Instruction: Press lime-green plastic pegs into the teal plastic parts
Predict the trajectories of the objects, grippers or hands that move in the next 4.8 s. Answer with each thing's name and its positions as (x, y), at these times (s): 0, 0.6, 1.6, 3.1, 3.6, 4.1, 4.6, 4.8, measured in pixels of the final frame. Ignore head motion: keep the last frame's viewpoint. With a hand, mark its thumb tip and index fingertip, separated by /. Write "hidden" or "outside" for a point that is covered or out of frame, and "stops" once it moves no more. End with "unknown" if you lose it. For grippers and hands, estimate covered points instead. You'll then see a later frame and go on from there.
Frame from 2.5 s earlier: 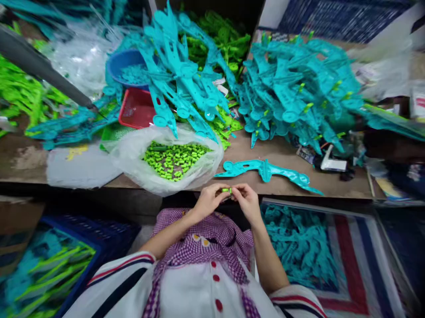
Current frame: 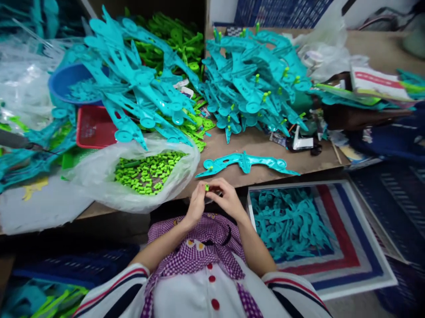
teal bow-shaped plastic part: (245, 162) (252, 162) (248, 160) (244, 44) hidden hidden hidden hidden
teal bow-shaped plastic part: hidden hidden hidden hidden (131, 71) (130, 74) (93, 0) (55, 42)
small lime-green peg: (207, 188) (300, 161) (286, 167) hidden hidden hidden hidden hidden
left hand: (203, 185)/(212, 190) (262, 175)/(263, 165) (252, 170)/(258, 163) (132, 184)/(143, 175) (156, 102)/(168, 101) (158, 104)/(168, 102) (122, 27)/(118, 36) (63, 37)/(71, 47)
right hand: (209, 194)/(208, 188) (300, 158)/(301, 160) (284, 170)/(282, 172) unknown

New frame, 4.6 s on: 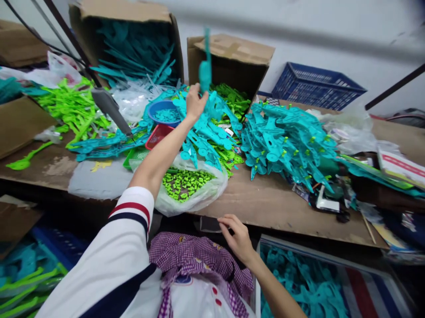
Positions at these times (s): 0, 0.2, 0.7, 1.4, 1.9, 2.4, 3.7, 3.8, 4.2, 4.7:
teal bow-shaped plastic part: (205, 79) (181, 94) (223, 208) (256, 206) (256, 206) (255, 205) (251, 202) stops
handful of lime-green pegs: hidden hidden hidden hidden (183, 181) (185, 181) (190, 183) (201, 203) (206, 210) (205, 210)
small lime-green peg: hidden hidden hidden hidden hidden hidden (222, 160) (234, 163) (238, 194) (226, 202)
left hand: (213, 92)/(207, 95) (189, 95)/(186, 97) (209, 216)/(214, 211) (191, 188)/(195, 181) (191, 180)/(191, 179) (180, 161)/(186, 169) (196, 174)/(197, 178) (207, 193)/(209, 196) (210, 210)/(212, 203) (210, 209)/(212, 206)
right hand: (221, 225)/(216, 223) (226, 219)/(222, 218) (229, 211)/(228, 187) (252, 209)/(254, 197) (250, 208)/(252, 197) (249, 207)/(252, 196) (225, 164)/(220, 162) (233, 168)/(230, 164) (237, 194)/(237, 194) (225, 201)/(225, 202)

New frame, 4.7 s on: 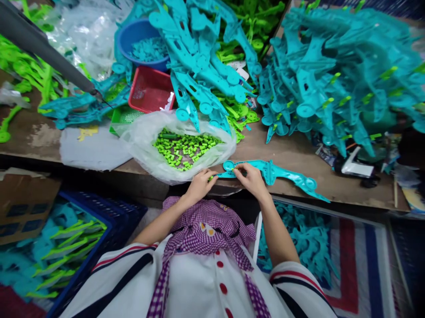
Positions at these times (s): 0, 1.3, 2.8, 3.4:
handful of lime-green pegs: (211, 178) (227, 164) hidden hidden
small lime-green peg: hidden (232, 162) (322, 190) (319, 189)
left hand: (217, 177)/(219, 174) (235, 149)/(241, 154) (274, 170)/(277, 165) (276, 169)/(277, 166)
right hand: (234, 170)/(233, 170) (235, 166)/(235, 163) (324, 190)/(319, 189) (315, 189)/(310, 189)

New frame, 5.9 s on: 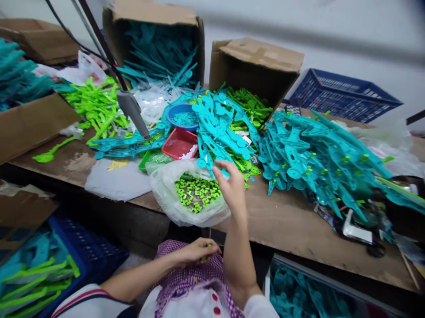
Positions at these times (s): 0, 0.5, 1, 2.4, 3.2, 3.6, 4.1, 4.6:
teal bow-shaped plastic part: (211, 131) (210, 132) (231, 173) (297, 239) (298, 232) (297, 231) (293, 230) (289, 233)
handful of lime-green pegs: (207, 251) (195, 256) (188, 250) (236, 239) (242, 224) hidden hidden hidden
small lime-green peg: hidden hidden hidden (244, 232) (261, 223) (262, 210) (253, 213) (248, 212)
left hand: (222, 248)/(221, 256) (207, 240)/(205, 249) (198, 238)/(202, 242) (248, 230)/(242, 231) (255, 223)/(253, 227) (255, 225)/(256, 222) (252, 225)/(256, 224) (249, 225)/(251, 226)
right hand: (216, 172)/(214, 166) (211, 148)/(211, 139) (250, 202)/(252, 185) (259, 225)/(259, 214) (261, 227)/(260, 220) (263, 214)/(261, 213) (253, 213)/(251, 211) (248, 213)/(246, 211)

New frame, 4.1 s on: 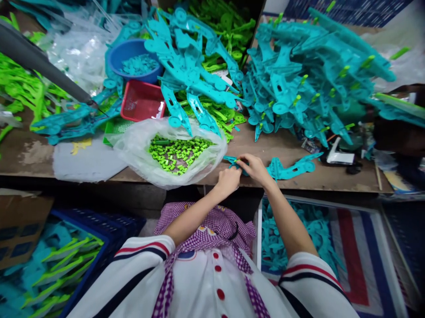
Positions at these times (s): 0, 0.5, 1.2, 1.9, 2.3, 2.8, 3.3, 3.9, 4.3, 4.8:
teal bow-shaped plastic part: (276, 168) (272, 171) (272, 170) (273, 169) (275, 169) (272, 170) (267, 170) (270, 175) (269, 183) (359, 144)
handful of lime-green pegs: hidden hidden hidden (220, 190) hidden hidden hidden hidden hidden (220, 202)
small lime-green peg: hidden hidden hidden hidden (303, 170) (313, 157) (306, 155) (312, 173) (318, 189) (378, 32)
left hand: (237, 173)/(242, 171) (234, 174)/(237, 175) (234, 172)/(236, 175) (227, 173)/(227, 176) (272, 168)/(275, 167) (272, 173)/(274, 168) (271, 173)/(274, 167) (275, 189)/(270, 181) (271, 197)/(265, 190) (234, 204)/(233, 203)
right hand: (236, 161)/(235, 161) (231, 162)/(230, 162) (235, 162)/(235, 154) (223, 177)/(224, 178) (308, 165)/(308, 169) (309, 154)/(310, 158) (301, 153)/(302, 156) (299, 174)/(306, 164) (280, 188)/(278, 183) (377, 167)/(368, 167)

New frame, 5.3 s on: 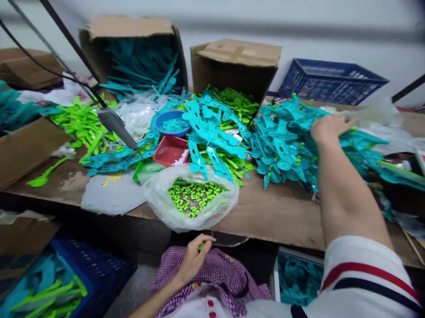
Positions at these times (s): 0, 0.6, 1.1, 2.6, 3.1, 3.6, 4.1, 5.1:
teal bow-shaped plastic part: (312, 124) (278, 117) (283, 121) stops
teal bow-shaped plastic part: hidden (209, 123) (210, 130) (285, 217) stops
handful of lime-green pegs: (201, 246) (192, 240) (196, 250) (234, 231) hidden hidden hidden (246, 217)
small lime-green peg: hidden hidden hidden (245, 234) (268, 209) (252, 213) (250, 218) hidden
left hand: (210, 239)/(215, 242) (201, 238)/(206, 241) (206, 250)/(208, 249) (246, 226)/(239, 233) (241, 222)/(240, 214) (240, 221)/(239, 216) (240, 222)/(240, 218) (248, 223)/(254, 203)
right hand: (316, 115)/(321, 120) (269, 128)/(271, 125) (217, 140)/(217, 135) (242, 239)/(241, 230) (268, 207)/(264, 204) (252, 212)/(252, 213) (250, 222)/(250, 220) (250, 222)/(246, 217)

